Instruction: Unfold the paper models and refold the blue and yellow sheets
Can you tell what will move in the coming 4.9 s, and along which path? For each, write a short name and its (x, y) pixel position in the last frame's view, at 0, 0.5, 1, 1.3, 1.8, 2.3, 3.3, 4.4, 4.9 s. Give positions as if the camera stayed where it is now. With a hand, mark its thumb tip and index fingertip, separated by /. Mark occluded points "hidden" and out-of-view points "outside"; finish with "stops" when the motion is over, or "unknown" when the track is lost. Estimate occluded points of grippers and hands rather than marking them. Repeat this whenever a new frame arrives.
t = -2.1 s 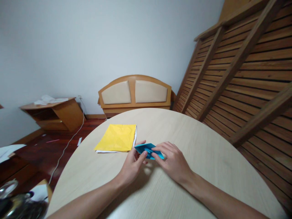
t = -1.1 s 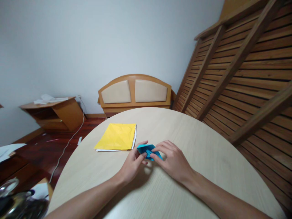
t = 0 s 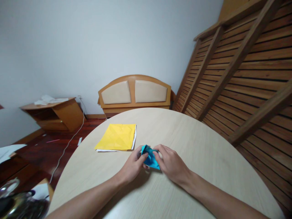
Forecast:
blue origami paper: (151, 158) (152, 151) (148, 151) (148, 149) (146, 146) (146, 146) (144, 146) (144, 158) (147, 156)
left hand: (151, 151)/(151, 150) (147, 149)/(146, 142) (148, 148)/(142, 152) (145, 146)/(142, 149) (143, 145)/(140, 155) (144, 146)/(140, 154) (142, 146)/(140, 152) (146, 148)/(144, 155) (148, 149)/(146, 156)
right hand: (154, 152)/(153, 154) (159, 142)/(159, 143) (150, 157)/(150, 156) (149, 157)/(149, 156) (150, 154)/(150, 157) (150, 154)/(150, 156) (149, 157)/(148, 157) (154, 168)/(150, 168) (154, 164)/(153, 165)

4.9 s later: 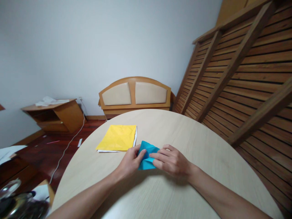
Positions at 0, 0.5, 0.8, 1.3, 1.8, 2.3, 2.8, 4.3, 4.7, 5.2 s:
blue origami paper: (148, 156) (148, 153) (146, 155) (145, 156) (143, 160) (146, 160) (144, 161) (153, 164) (150, 163) (151, 158)
left hand: (148, 149)/(147, 156) (146, 149)/(147, 154) (141, 143)/(139, 151) (140, 147)/(141, 151) (139, 145)/(141, 150) (141, 149)/(143, 152) (141, 147)/(142, 153) (149, 155)/(147, 141) (146, 149)/(148, 144) (146, 150)/(147, 141)
right hand: (155, 164)/(153, 164) (154, 155)/(152, 155) (155, 164)/(153, 163) (154, 161)/(149, 159) (152, 172)/(146, 170) (155, 161)/(152, 161) (153, 164)/(150, 163) (159, 152)/(158, 153) (156, 160)/(150, 156) (157, 150)/(155, 151)

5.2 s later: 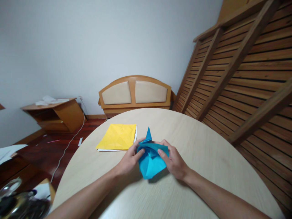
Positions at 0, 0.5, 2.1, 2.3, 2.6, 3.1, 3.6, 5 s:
blue origami paper: (152, 157) (151, 145) (135, 136) (124, 127) (119, 135) (115, 135) (106, 131) (106, 131)
left hand: (146, 149)/(148, 140) (139, 141)/(138, 145) (122, 125)/(120, 134) unknown
right hand: (157, 149)/(155, 150) (164, 136)/(165, 136) (155, 146)/(146, 147) (142, 133)/(135, 134) (133, 141)/(127, 141) (138, 145)/(133, 142) (160, 136)/(157, 133) (154, 142)/(153, 134)

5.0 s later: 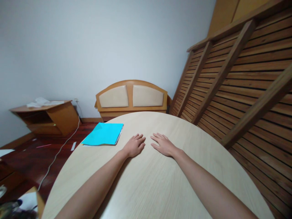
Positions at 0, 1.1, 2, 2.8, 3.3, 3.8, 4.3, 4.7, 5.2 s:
blue origami paper: (104, 134) (102, 134) (140, 133) (152, 149) (151, 149) (150, 149) (154, 154) (153, 161) (155, 159)
left hand: (144, 144)/(146, 139) (118, 134)/(115, 134) (146, 144)/(149, 143) (147, 144)/(147, 137) unknown
right hand: (151, 144)/(150, 137) (151, 144)/(150, 137) (163, 128)/(160, 128) (148, 143)/(147, 136) (150, 139)/(150, 132) (151, 147)/(153, 138) (154, 146)/(153, 138) (149, 153)/(147, 144) (155, 150)/(155, 141)

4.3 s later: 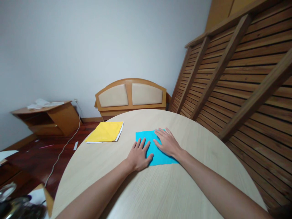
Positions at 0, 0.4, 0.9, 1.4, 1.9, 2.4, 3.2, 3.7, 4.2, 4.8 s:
blue origami paper: (154, 147) (154, 153) (155, 151) (153, 149) (148, 146) stops
left hand: (153, 155)/(150, 142) (149, 149)/(148, 141) (148, 148)/(146, 138) (148, 159)/(147, 144) (146, 169)/(144, 146) (145, 169)/(146, 152) (143, 162)/(144, 159) (141, 160)/(138, 164) (133, 161)/(137, 164) (133, 154)/(129, 158)
right hand: (154, 141)/(153, 133) (150, 147)/(147, 139) (155, 144)/(155, 136) (155, 152)/(153, 142) (155, 164)/(151, 148) (158, 166)/(152, 149) (159, 168)/(152, 149) (162, 166)/(156, 152) (165, 155)/(171, 161) (166, 150)/(165, 154)

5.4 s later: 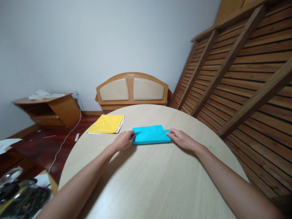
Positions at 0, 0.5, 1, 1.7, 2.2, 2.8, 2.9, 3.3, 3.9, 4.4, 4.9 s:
blue origami paper: (151, 135) (151, 135) (150, 136) (149, 136) (149, 139) (151, 139) (153, 141) (152, 141) (153, 142) (152, 142) (151, 141)
left hand: (134, 136)/(134, 140) (134, 135)/(134, 137) (135, 136)/(135, 137) (135, 140)/(133, 129) (136, 140)/(134, 134) (155, 148)/(153, 137) (154, 149)/(155, 138) (152, 147)/(150, 138) (152, 147)/(150, 137) (152, 150)/(150, 143) (150, 148)/(151, 143)
right hand: (166, 133)/(170, 138) (165, 134)/(169, 139) (165, 133)/(170, 138) (164, 134)/(164, 134) (163, 136)/(162, 133) (154, 141)/(151, 131) (150, 146)/(147, 135) (155, 144)/(154, 135) (153, 148)/(149, 138) (161, 140)/(157, 136) (158, 140)/(156, 138)

